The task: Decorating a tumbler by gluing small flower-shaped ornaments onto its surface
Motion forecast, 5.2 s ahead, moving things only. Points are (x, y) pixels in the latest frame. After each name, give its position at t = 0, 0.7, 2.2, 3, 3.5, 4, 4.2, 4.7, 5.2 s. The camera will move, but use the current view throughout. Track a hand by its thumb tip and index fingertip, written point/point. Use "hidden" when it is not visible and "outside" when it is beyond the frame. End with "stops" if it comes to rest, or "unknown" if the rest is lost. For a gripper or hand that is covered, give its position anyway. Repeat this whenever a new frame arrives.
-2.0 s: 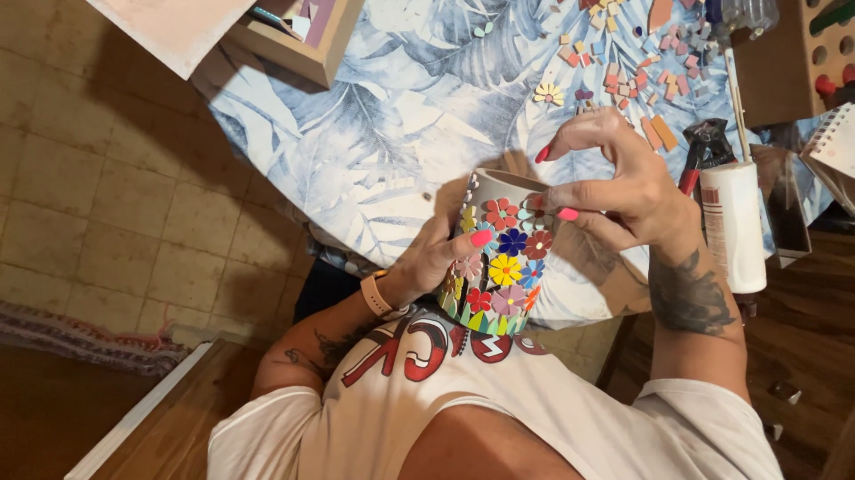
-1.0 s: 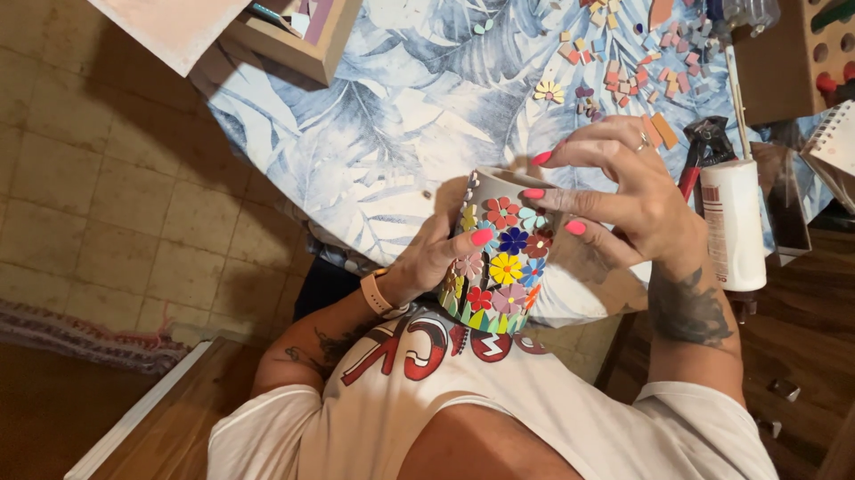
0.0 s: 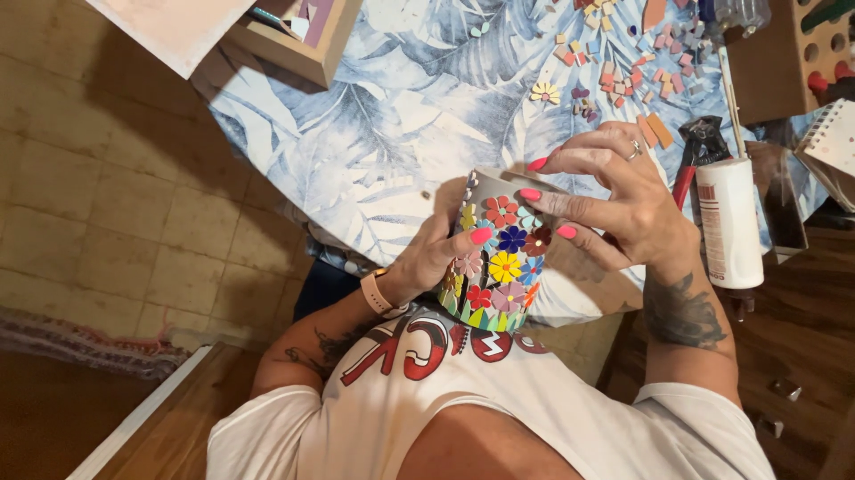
light blue petal tile: (485, 27) (485, 27) hidden (578, 194) (553, 195) (548, 197) stops
left hand: (479, 241)/(482, 189) (485, 238)/(483, 182) (484, 245)/(488, 186) (498, 230)/(502, 208) (503, 238)/(500, 180) (500, 237)/(493, 184) (501, 238)/(495, 183) (507, 242)/(504, 183) (507, 235)/(505, 190)
right hand: (567, 226)/(534, 195) (557, 81)/(548, 74) (491, 51)/(505, 44) (578, 204)/(592, 183) (558, 195)/(560, 190) (571, 191)/(551, 179) (558, 200)/(542, 188) (551, 204)/(539, 198) (551, 207)/(537, 201)

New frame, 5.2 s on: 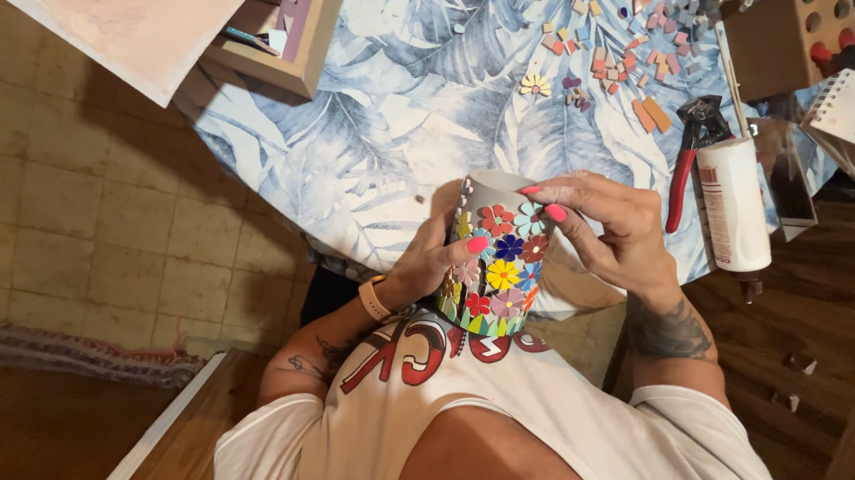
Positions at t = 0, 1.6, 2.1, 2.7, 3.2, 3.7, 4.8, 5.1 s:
gray tumbler with mosaic flowers: (498, 253) (513, 247) (516, 241) (517, 264) (509, 266) (507, 267) (502, 262) (500, 261)
light blue petal tile: (537, 207) (573, 236) stops
left hand: (499, 240)/(497, 190) (498, 244)/(488, 183) (500, 237)/(489, 178) (511, 266)/(508, 196) (493, 261)/(495, 200) (501, 271)/(499, 199) (490, 259)/(496, 215) (485, 268)/(489, 209)

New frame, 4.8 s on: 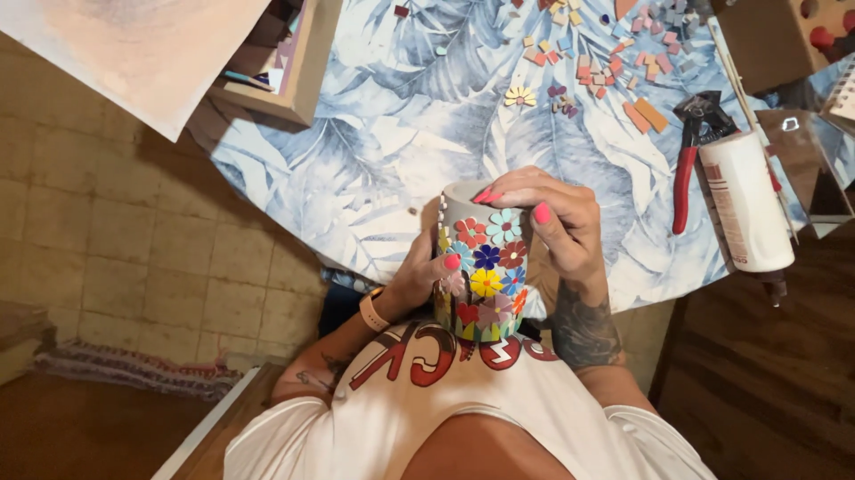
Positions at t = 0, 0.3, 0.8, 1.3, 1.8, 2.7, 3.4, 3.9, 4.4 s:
light blue petal tile: (441, 51) (441, 51) (441, 51) (441, 51) (460, 99) (504, 213) (509, 215) (513, 214) (496, 218)
left hand: (466, 257)/(480, 216) (463, 266)/(474, 211) (463, 262)/(480, 215) (461, 262)/(461, 196) (467, 263)/(472, 205) (462, 263)/(461, 198) (461, 262)/(463, 202) (462, 262)/(461, 200) (462, 265)/(473, 202)
right hand: (540, 208)/(495, 206) (539, 207)/(494, 205) (582, 189)/(532, 184) (511, 80)/(497, 75) (466, 56)/(467, 53) (515, 208)/(502, 197) (527, 217)/(512, 196) (544, 211)/(517, 204) (604, 151)/(552, 131)

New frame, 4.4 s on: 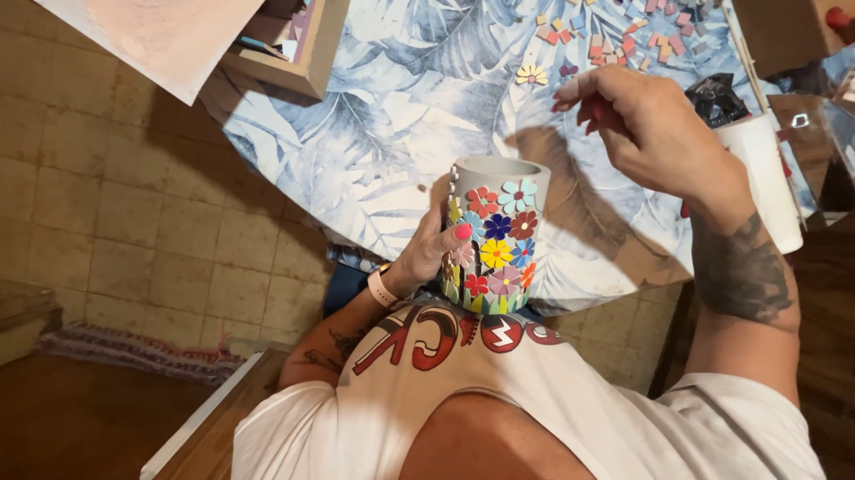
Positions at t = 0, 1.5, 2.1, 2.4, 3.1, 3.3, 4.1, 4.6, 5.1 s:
left hand: (471, 234)/(481, 178) (478, 214)/(493, 177) (472, 222)/(495, 179) (468, 233)/(482, 179) (468, 241)/(468, 176) (468, 239)/(472, 176) (453, 228)/(467, 174) (453, 222)/(472, 172) (449, 222)/(474, 174)
right hand: (613, 124)/(563, 103) (538, 218)/(533, 212) (535, 219)/(533, 214) (547, 221)/(542, 215) (608, 242)/(613, 191) (565, 233)/(573, 218) (534, 218)/(533, 215) (532, 215)/(530, 212) (531, 215)/(528, 210)

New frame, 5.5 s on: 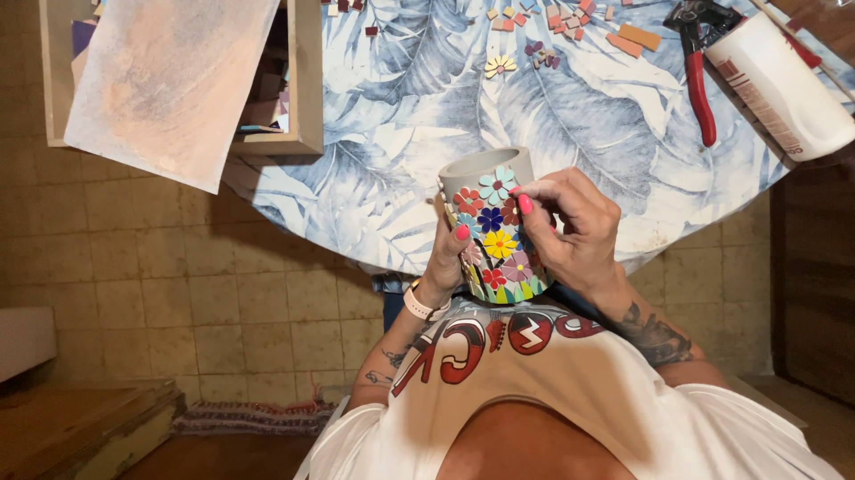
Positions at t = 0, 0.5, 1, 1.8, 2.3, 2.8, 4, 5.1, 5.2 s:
left hand: (461, 229)/(477, 176) (463, 229)/(478, 178) (466, 234)/(480, 178) (465, 227)/(481, 175) (484, 225)/(465, 168) (477, 231)/(477, 168) (471, 215)/(486, 177) (478, 214)/(486, 176) (479, 217)/(487, 177)
right hand: (525, 196)/(521, 192) (524, 196)/(521, 195) (538, 192)/(530, 189) (582, 193)/(589, 158) (517, 203)/(525, 192) (521, 199)/(517, 191) (528, 190)/(519, 188) (525, 196)/(519, 195) (526, 194)/(520, 196)

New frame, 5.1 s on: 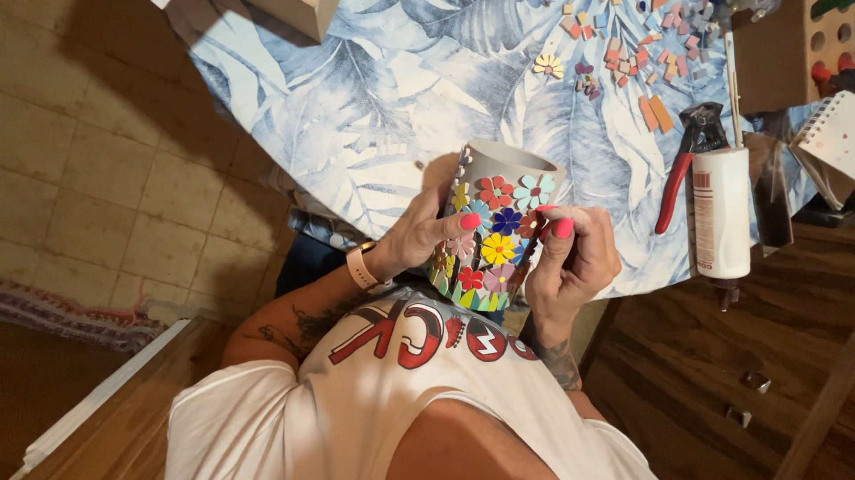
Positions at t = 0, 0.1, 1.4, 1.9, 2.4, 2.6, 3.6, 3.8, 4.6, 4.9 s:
left hand: (500, 213)/(509, 173) (500, 218)/(509, 175) (499, 217)/(513, 180) (497, 223)/(512, 184) (490, 222)/(501, 165) (495, 229)/(502, 166) (483, 221)/(495, 172) (474, 228)/(485, 176) (474, 228)/(482, 162) (485, 232)/(488, 168)
right hand: (564, 221)/(546, 213) (565, 219)/(547, 214) (568, 219)/(546, 212) (569, 219)/(545, 216) (588, 217)/(560, 212) (582, 210)/(558, 203) (571, 215)/(553, 208) (567, 214)/(549, 200) (556, 213)/(544, 198) (554, 211)/(540, 197)

